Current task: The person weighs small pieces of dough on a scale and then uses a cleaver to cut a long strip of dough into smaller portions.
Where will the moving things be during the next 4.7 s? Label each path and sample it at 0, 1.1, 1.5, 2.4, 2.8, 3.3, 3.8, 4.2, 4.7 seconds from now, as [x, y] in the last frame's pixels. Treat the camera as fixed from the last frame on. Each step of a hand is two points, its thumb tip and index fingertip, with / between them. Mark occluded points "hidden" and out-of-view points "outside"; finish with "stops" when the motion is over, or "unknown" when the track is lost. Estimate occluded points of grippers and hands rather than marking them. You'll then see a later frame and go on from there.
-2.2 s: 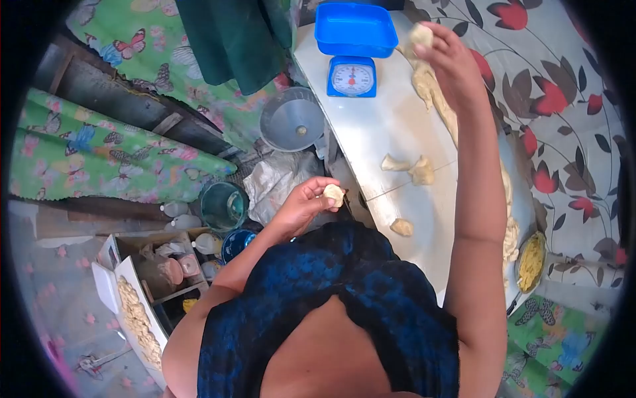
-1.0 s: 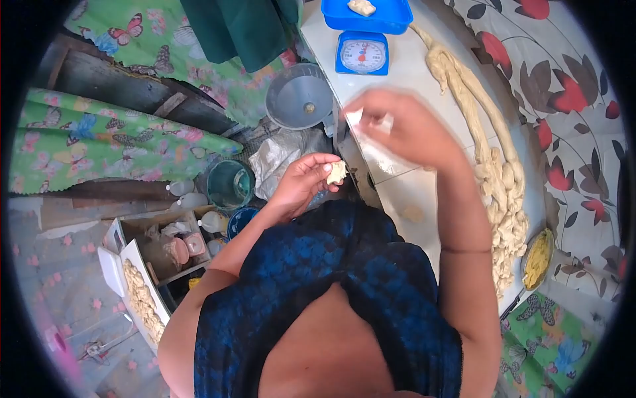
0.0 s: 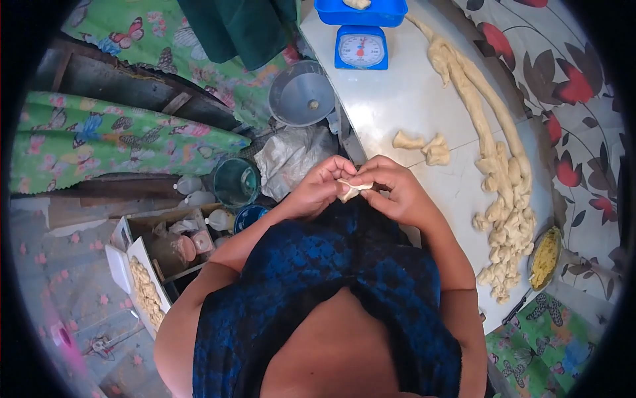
small dough scrap: [351, 189] [337, 180] [311, 175] [304, 173] [305, 174] [318, 168] [328, 175] [318, 170] [308, 161]
left hand: [349, 187]/[351, 178] [335, 183]/[329, 177] [309, 169]/[320, 164] [299, 156]/[312, 164] [300, 157]/[313, 165] [316, 170]/[325, 151] [329, 177]/[333, 156] [318, 166]/[318, 160] [303, 162]/[316, 153]
right hand: [367, 195]/[354, 184] [425, 66]/[424, 56] outside outside outside [345, 92]/[330, 76] [337, 185]/[331, 172] [410, 77]/[405, 70] outside

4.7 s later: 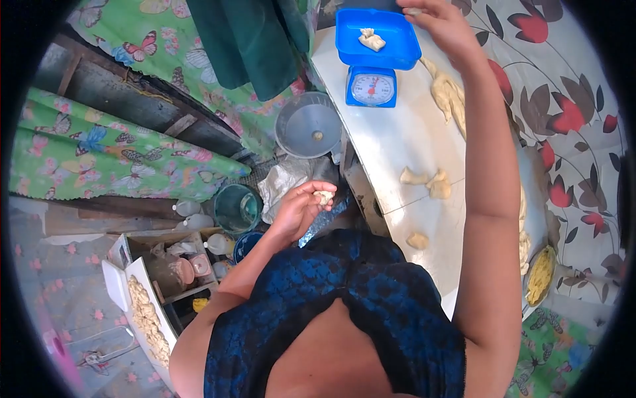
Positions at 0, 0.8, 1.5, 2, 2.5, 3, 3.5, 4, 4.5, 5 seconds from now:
pale dough lump: [372, 42] [372, 42] [372, 42] [372, 42] [372, 42] [372, 42] [372, 42] [372, 42] [366, 39] [386, 10]
left hand: [319, 197]/[332, 189] [309, 189]/[321, 190] [309, 187]/[321, 189] stops
right hand: [408, 18]/[398, 8] [382, 13]/[376, 15] [396, 19]/[390, 14] [395, 32]/[387, 30] [385, 29]/[378, 27] [370, 19]/[368, 15] [369, 35]/[367, 25] [367, 33]/[366, 19] [371, 49]/[364, 32] outside

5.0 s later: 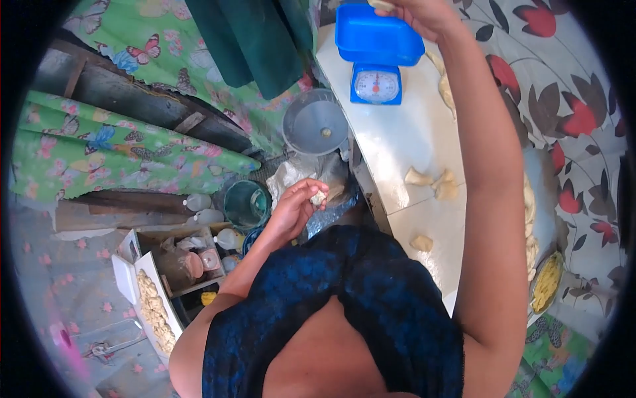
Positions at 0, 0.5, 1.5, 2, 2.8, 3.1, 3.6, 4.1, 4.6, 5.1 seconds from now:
pale dough lump: [383, 5] [419, 74] [387, 12] [376, 36] [385, 44] [385, 44] [385, 44] [372, 40] [371, 27] hidden
small dough scrap: [318, 198] [329, 200] [326, 210] [318, 211] [348, 211] [333, 213] [320, 210] [319, 201] [316, 195] [339, 200]
left hand: [313, 184]/[324, 187] [326, 189]/[336, 191] [322, 198]/[332, 202] [312, 199]/[324, 203] [349, 200]/[357, 204] [329, 203]/[339, 207] [313, 199]/[323, 201] [314, 189]/[324, 192] [310, 185]/[320, 187] [335, 198]/[347, 187]
right hand: outside [427, 75]/[420, 50] [385, 15]/outside [376, 24]/[377, 20] outside outside [383, 367]/[326, 369] [380, 39]/[359, 28] [370, 27]/[380, 17] [541, 206]/[548, 199]

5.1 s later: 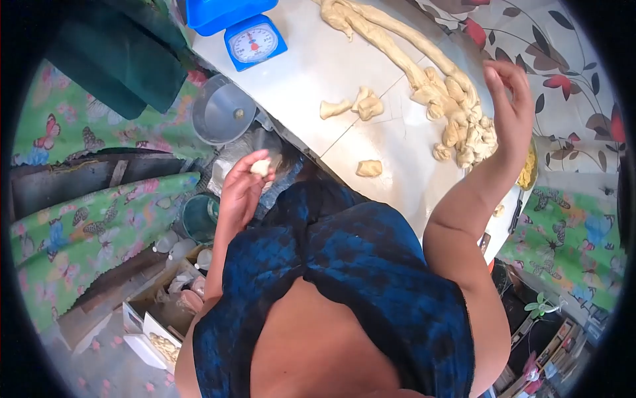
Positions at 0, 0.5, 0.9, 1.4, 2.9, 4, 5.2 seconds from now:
small dough scrap: [261, 167] [270, 187] [275, 180] [252, 174] [267, 159] [234, 2] [235, 7]
rounded dough chunk: [370, 168] [370, 168] [344, 56] outside hidden [214, 2] [214, 2]
left hand: [256, 167]/[264, 151] [271, 161]/[280, 176] [276, 164]/[287, 165] [254, 176]/[255, 165] [247, 153]/[270, 135] [227, 162]/[255, 152] [232, 161]/[252, 153]
right hand: [475, 73]/[480, 64] [373, 157]/[368, 138] [342, 63]/[341, 40] outside [318, 134]/[309, 105] outside [243, 4]/[239, 0]

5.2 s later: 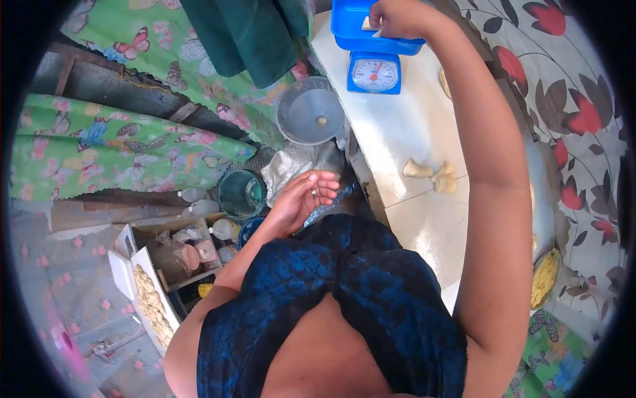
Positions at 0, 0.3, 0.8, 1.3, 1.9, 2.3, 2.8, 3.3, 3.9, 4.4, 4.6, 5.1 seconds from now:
small dough scrap: [378, 33] [383, 34] [377, 33] [359, 71] [382, 124] [358, 160] [333, 175] [319, 175] [317, 184] [310, 183] stops
left hand: [312, 174]/[331, 175] [324, 167]/[341, 168] [340, 154]/[356, 155] [345, 96]/[354, 76] [366, 122]/[367, 115] [354, 156]/[352, 150] [334, 166]/[344, 170] [317, 161]/[327, 175] [319, 182]/[326, 173] [313, 170]/[323, 172] [311, 167]/[321, 173] unknown
right hand: [386, 34]/[383, 27] [390, 24]/[385, 16] [384, 30]/[382, 22] [368, 79]/[363, 56] [373, 135]/[369, 112] [415, 91]/[412, 82] [397, 14]/[395, 10] [391, 3]/outside [387, 8]/[383, 1] [380, 32]/[380, 30] [382, 28]/[382, 25] unknown

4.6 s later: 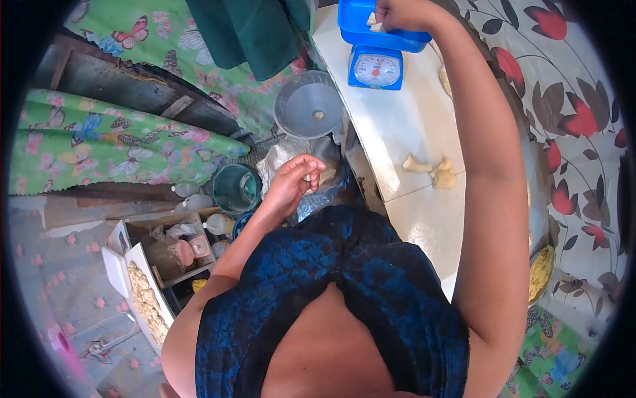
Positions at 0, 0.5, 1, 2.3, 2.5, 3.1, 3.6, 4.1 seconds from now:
small dough scrap: [307, 178] [307, 177] [306, 175] hidden hidden [305, 174] [307, 179] [328, 188]
rounded dough chunk: [373, 19] [373, 19] [373, 19] [373, 19] [373, 19] [374, 21] [462, 72] [495, 211]

